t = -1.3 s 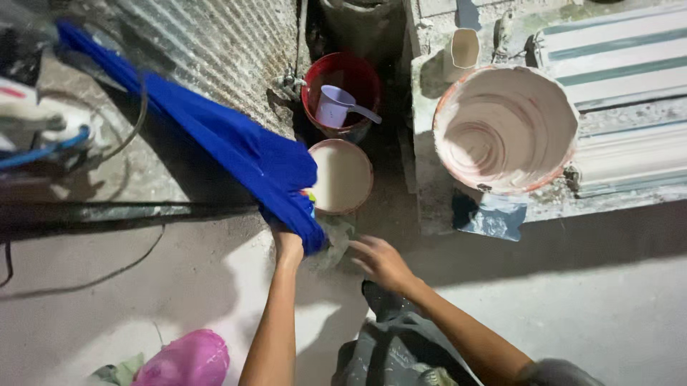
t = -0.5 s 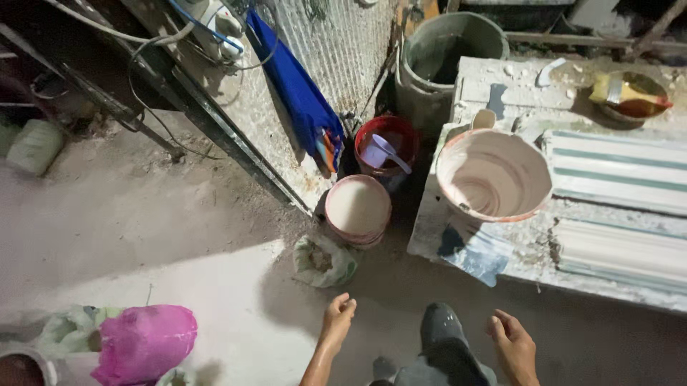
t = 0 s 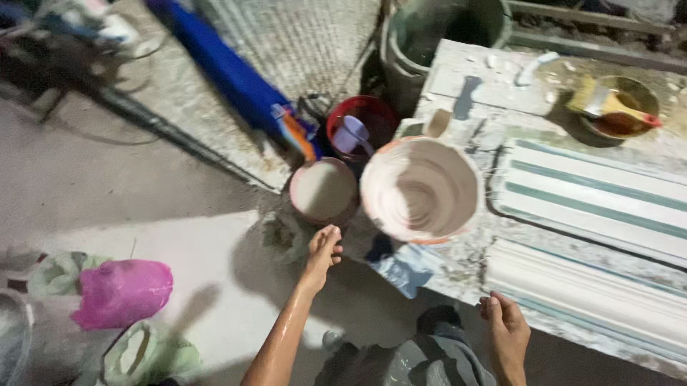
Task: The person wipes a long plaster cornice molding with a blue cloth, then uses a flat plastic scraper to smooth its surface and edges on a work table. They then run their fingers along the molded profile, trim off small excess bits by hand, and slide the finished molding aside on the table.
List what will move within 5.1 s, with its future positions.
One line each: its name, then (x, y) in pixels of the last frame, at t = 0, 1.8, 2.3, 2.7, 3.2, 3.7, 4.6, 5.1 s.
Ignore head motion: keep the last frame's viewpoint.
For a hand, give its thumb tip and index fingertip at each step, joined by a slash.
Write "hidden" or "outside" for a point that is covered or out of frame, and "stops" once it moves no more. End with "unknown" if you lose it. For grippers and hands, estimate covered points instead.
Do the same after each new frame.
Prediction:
large plaster-coated orange bucket: (421, 191) (502, 47) (491, 49) stops
blue-gray notched profile scraper: (401, 266) (401, 266) (401, 266) (401, 266) (392, 253) (398, 224) (646, 251) (576, 250)
left hand: (334, 233)/(335, 228) (475, 57)/(456, 74) (324, 182)/(312, 184) (303, 280)/(293, 262) (386, 263)/(377, 273) (389, 233)/(389, 235) (562, 268)/(546, 252) (504, 275)/(497, 272)

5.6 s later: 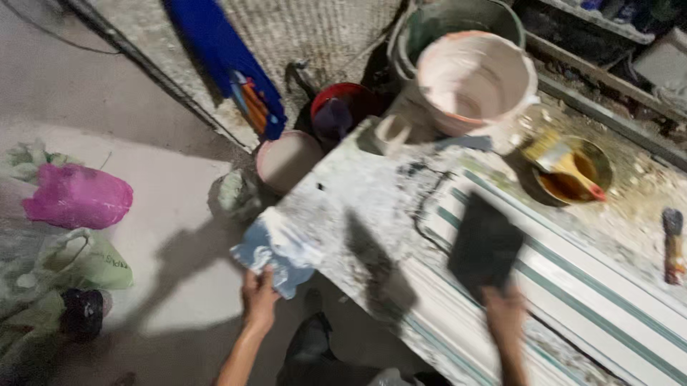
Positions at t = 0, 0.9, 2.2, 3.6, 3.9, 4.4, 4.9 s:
blue-gray notched profile scraper: (278, 252) (304, 241) (305, 245) (307, 244) (294, 240) (226, 222) (194, 226)
dark rectangular flat scraper: (485, 246) (249, 193) (261, 200) (262, 203) (294, 217) (309, 170) (292, 197)
left hand: (270, 266)/(269, 258) (335, 252)/(330, 238) (331, 254)/(324, 234) (335, 246)/(339, 257) (300, 250)/(305, 253) (237, 243)/(246, 245) (209, 252)/(219, 252)
right hand: (488, 281)/(496, 283) (306, 231)/(309, 228) (310, 224)/(314, 230) (313, 224)/(317, 228) (354, 256)/(344, 229) (352, 187)/(347, 176) (329, 208)/(337, 205)

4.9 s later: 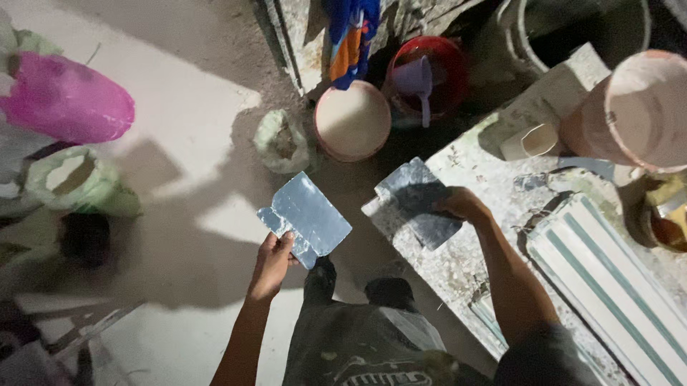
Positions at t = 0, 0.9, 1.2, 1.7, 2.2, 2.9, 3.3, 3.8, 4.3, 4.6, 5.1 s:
blue-gray notched profile scraper: (306, 219) (290, 218) (315, 221) (413, 230) (425, 234) (362, 167) (423, 235) (434, 242) (413, 251) (423, 243) (439, 244)
dark rectangular flat scraper: (420, 203) (432, 136) (427, 227) (456, 238) (419, 224) (414, 230) (490, 217) (418, 245) (425, 222) (454, 214) (457, 239)
left hand: (292, 232)/(295, 229) (275, 240)/(279, 234) (298, 231)/(301, 237) (406, 219)/(400, 217) (409, 248)/(410, 237) (326, 185)/(326, 179) (397, 229)/(406, 228) (407, 238)/(401, 229) (411, 239)/(398, 234) (409, 234)/(389, 221) (415, 227)/(401, 198)
right hand: (425, 204)/(430, 200) (437, 151)/(447, 149) (430, 228)/(443, 224) (448, 270)/(461, 258) (427, 237)/(427, 218) (413, 262)/(404, 229) (487, 235)/(488, 230) (422, 265)/(417, 247) (433, 251)/(430, 239) (469, 246)/(464, 230) (457, 275)/(461, 252)

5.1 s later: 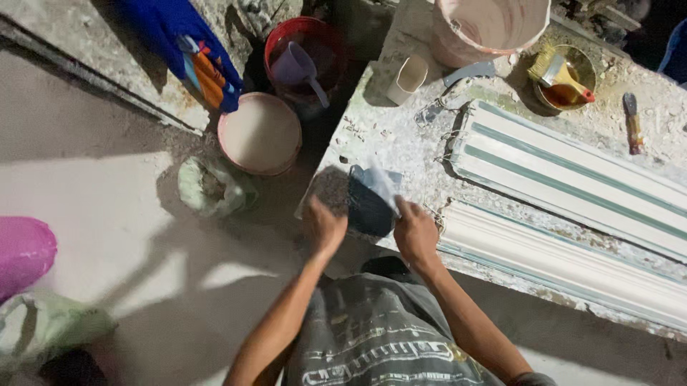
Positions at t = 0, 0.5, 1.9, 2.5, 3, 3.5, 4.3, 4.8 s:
blue-gray notched profile scraper: (372, 200) (371, 208) (370, 193) (342, 206) (338, 207) (243, 233) (196, 245) (184, 261)
dark rectangular flat scraper: (384, 188) (348, 191) (423, 176) (371, 197) (336, 151) (365, 123) (354, 182) (292, 167)
left hand: (344, 197)/(318, 178) (369, 214)/(343, 212) (395, 228)/(361, 188) (336, 218)/(314, 179) (332, 209)/(318, 206) (226, 260)/(227, 252) (194, 275)/(189, 271) (177, 290)/(179, 288)
right hand: (401, 219)/(394, 197) (366, 196)/(351, 188) (420, 178)/(428, 178) (398, 219)/(386, 201) (357, 168)/(352, 156) (376, 147)/(379, 140) (351, 202)/(332, 181) (303, 182)/(301, 174)

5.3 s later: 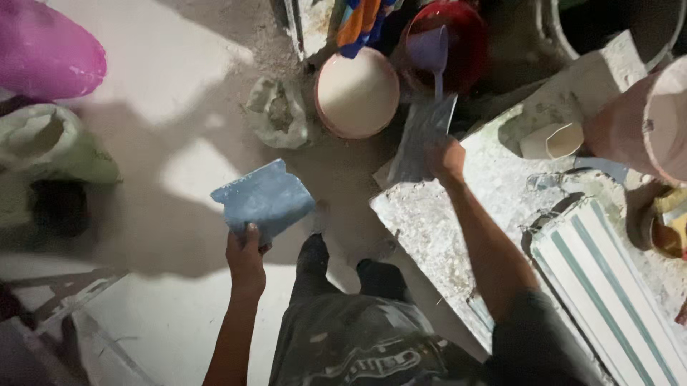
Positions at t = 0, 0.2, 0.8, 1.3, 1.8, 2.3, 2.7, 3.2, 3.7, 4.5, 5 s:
blue-gray notched profile scraper: (263, 202) (276, 200) (301, 173) (426, 236) (435, 239) (399, 224) (465, 233) (643, 319) outside outside outside
dark rectangular flat scraper: (423, 139) (477, 146) (396, 169) (476, 276) (415, 246) (444, 226) (536, 336) outside outside stops
left hand: (249, 227)/(251, 220) (262, 225)/(265, 219) (269, 190)/(275, 190) (382, 222)/(401, 216) (389, 222)/(396, 213) (357, 220)/(355, 211) (411, 221)/(410, 214) (575, 285)/(570, 272) (650, 295)/(650, 287) (586, 298)/(579, 275) (457, 289)/(472, 268)
right hand: (422, 143)/(433, 145) (479, 160)/(493, 144) (385, 194)/(407, 173) (465, 275)/(488, 270) (402, 265)/(410, 238) (419, 253)/(430, 229) (530, 341)/(531, 338) (678, 382)/(686, 384) outside (668, 360)/outside (525, 374)/(510, 367)

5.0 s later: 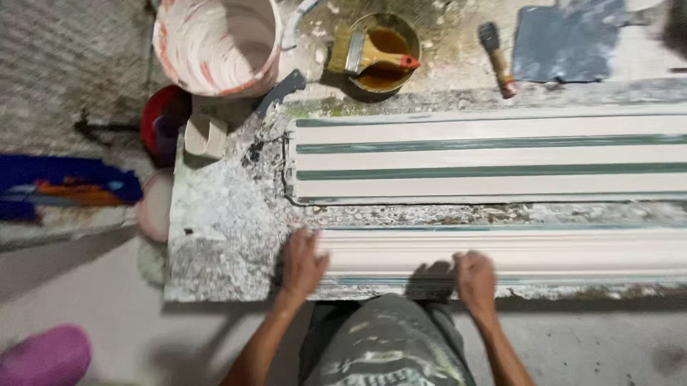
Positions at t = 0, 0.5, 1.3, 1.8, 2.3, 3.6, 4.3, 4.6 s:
small white-handled putty knife: (261, 140) (261, 140) (260, 145) (274, 236) (382, 295) (340, 281) (364, 332) (327, 320)
left hand: (329, 253)/(317, 229) (355, 268)/(350, 238) (269, 141)/(254, 121) (279, 246)/(270, 236) (307, 294)/(308, 273) (297, 285)/(298, 272) (332, 279)/(347, 252) (328, 282)/(346, 259)
right hand: (461, 255)/(452, 259) (447, 219)/(453, 228) (453, 246)/(456, 254) (347, 250)/(343, 248) (382, 288)/(384, 291) (325, 270)/(330, 265) (374, 311)/(383, 300) (349, 296)/(355, 291)

